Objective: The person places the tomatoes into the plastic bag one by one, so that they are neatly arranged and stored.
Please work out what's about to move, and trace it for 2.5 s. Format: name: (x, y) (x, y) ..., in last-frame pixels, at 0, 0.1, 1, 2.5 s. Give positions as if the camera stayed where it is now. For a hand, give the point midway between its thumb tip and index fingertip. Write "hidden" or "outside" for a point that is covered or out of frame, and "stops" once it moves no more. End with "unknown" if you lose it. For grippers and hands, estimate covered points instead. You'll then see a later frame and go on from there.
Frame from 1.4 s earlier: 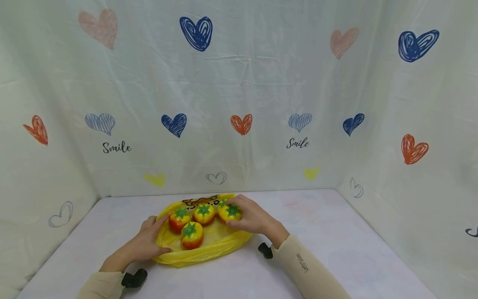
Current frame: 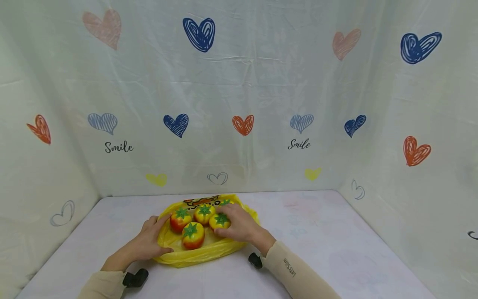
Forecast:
right hand: (212, 223) (212, 224) (213, 225) (225, 222)

